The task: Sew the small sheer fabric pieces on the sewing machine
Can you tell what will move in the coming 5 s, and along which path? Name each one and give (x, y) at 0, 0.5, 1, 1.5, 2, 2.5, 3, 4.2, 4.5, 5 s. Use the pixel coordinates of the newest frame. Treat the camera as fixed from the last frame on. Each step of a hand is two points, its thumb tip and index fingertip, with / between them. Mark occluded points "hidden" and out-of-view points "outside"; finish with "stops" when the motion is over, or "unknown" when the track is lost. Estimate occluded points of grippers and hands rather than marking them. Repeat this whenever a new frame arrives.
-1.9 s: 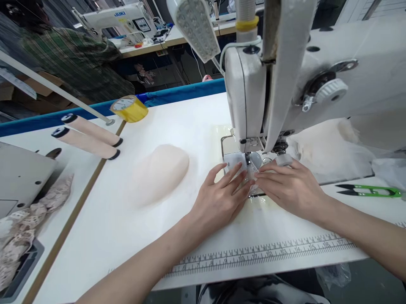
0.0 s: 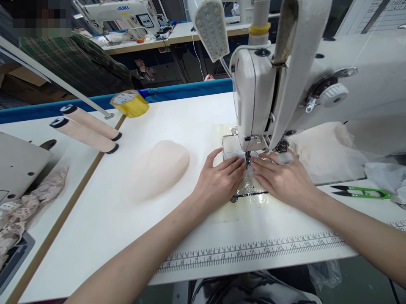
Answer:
left hand: (242, 174)/(252, 167) (241, 179)/(241, 166) (229, 170)/(243, 169) (237, 175)/(250, 170) (239, 179)/(253, 169) (239, 178)/(251, 169) (239, 179)/(249, 171) (238, 175)/(248, 165) (241, 174)/(247, 162) (242, 173)/(244, 158)
right hand: (256, 174)/(252, 162) (260, 178)/(248, 171) (262, 186)/(245, 180) (266, 171)/(257, 167) (260, 168)/(255, 162) (265, 173)/(254, 169) (267, 176)/(254, 177) (273, 171)/(254, 171) (271, 170)/(254, 169) (269, 170)/(253, 165)

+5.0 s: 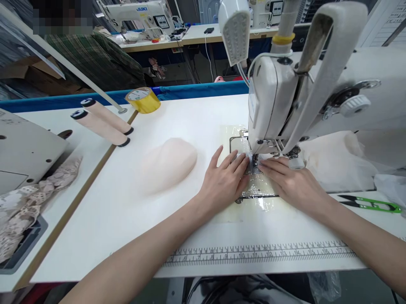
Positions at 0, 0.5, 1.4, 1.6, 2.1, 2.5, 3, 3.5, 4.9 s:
sheer pale pink fabric piece: (254, 166) (254, 190) (162, 256) (130, 191) (167, 165) stops
sheer pale pink fabric piece: hidden hidden hidden hidden hidden hidden (331, 160) (270, 214) (258, 225)
left hand: (248, 175)/(251, 159) (249, 190)/(251, 192) (139, 253)/(151, 247) (104, 168)/(127, 177) (144, 153)/(150, 144) (175, 176)/(180, 170) (296, 218)/(307, 197) (263, 187)/(258, 205) (255, 186)/(247, 202)
right hand: (276, 173)/(260, 167) (272, 191)/(259, 189) (181, 230)/(168, 228) (156, 184)/(147, 162) (192, 160)/(178, 146) (266, 197)/(243, 192) (344, 160)/(330, 161) (287, 217)/(283, 217) (266, 220)/(267, 216)

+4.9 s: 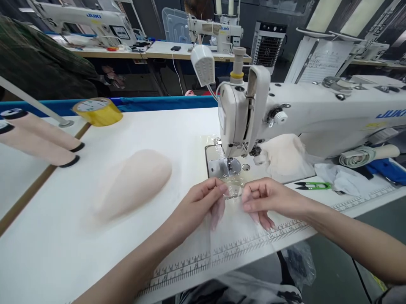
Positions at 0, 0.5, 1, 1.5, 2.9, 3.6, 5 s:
sheer pale pink fabric piece: (236, 218) (229, 209) (231, 203) (230, 203) (234, 193) (236, 188) (238, 184)
left hand: (230, 185)/(226, 201) (234, 196)/(224, 197) (226, 194)/(225, 197) (227, 195)/(226, 198) (230, 195)/(234, 189) (233, 194)/(237, 183) (232, 188)/(234, 176)
right hand: (241, 210)/(243, 209) (232, 192)/(234, 195) (239, 193)/(233, 192) (238, 196)/(230, 196) (236, 183)/(235, 187) (248, 178)/(238, 172) (249, 176)/(238, 167)

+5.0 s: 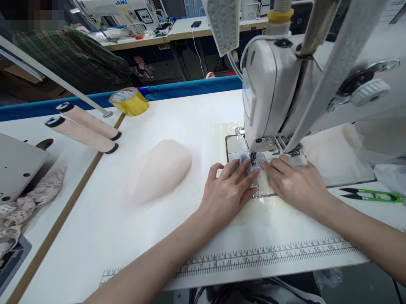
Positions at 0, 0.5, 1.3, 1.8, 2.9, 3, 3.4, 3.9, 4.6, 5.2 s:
sheer pale pink fabric piece: (261, 182) (261, 185) (263, 171) (259, 176) (256, 167) stops
left hand: (254, 185)/(258, 172) (261, 216)/(253, 198) (252, 176)/(250, 187) (255, 202)/(263, 194) (250, 180)/(258, 168) (251, 182)/(258, 172) (251, 191)/(257, 179) (252, 184)/(256, 173) (253, 181)/(255, 167) (250, 180)/(252, 173)
right hand: (276, 172)/(263, 161) (276, 200)/(272, 198) (276, 171)/(266, 169) (273, 189)/(271, 199) (267, 169)/(260, 169) (266, 172)/(260, 171) (269, 177)/(260, 180) (269, 172)/(261, 174) (270, 167)/(259, 168) (273, 179)/(262, 185)

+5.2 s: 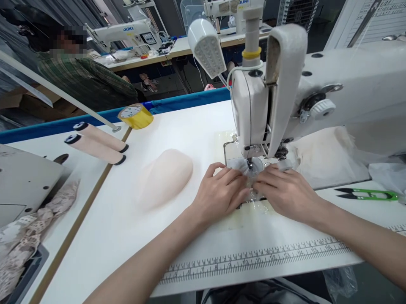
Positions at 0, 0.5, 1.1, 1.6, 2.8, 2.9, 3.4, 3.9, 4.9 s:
left hand: (247, 184)/(249, 177) (254, 192)/(256, 177) (259, 198)/(256, 176) (260, 209)/(257, 184) (247, 193)/(254, 183) (247, 191)/(254, 180) (250, 196)/(255, 183) (252, 191)/(252, 175) (256, 196)/(249, 181)
right hand: (269, 182)/(259, 189) (262, 180)/(258, 174) (262, 178)/(259, 172) (263, 181)/(257, 172) (267, 186)/(259, 189) (266, 184)/(259, 187) (266, 185)/(256, 184) (259, 183)/(255, 177) (267, 180)/(252, 175)

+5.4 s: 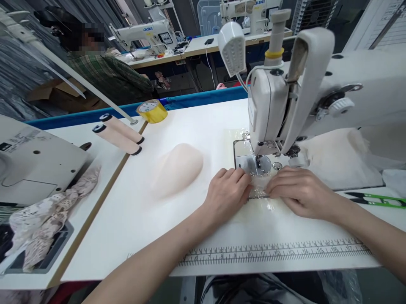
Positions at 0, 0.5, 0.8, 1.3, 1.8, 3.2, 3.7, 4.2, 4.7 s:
sheer pale pink fabric piece: (259, 186) (265, 186) (264, 195) (262, 194) (264, 196) (266, 187) (267, 183) (266, 181) (265, 179)
left hand: (251, 183)/(247, 183) (252, 186)/(254, 189) (259, 190)/(259, 190) (251, 190)/(254, 197) (258, 193)/(256, 199) (258, 195)/(269, 188) (259, 189)/(268, 179) (259, 189)/(266, 178) (258, 187)/(263, 177)
right hand: (279, 190)/(269, 201) (271, 182)/(268, 183) (269, 188)/(266, 195) (270, 192)/(265, 190) (271, 193)/(261, 193) (271, 173)/(267, 174) (271, 174)/(267, 166) (273, 175)/(263, 167) (272, 172)/(266, 164)

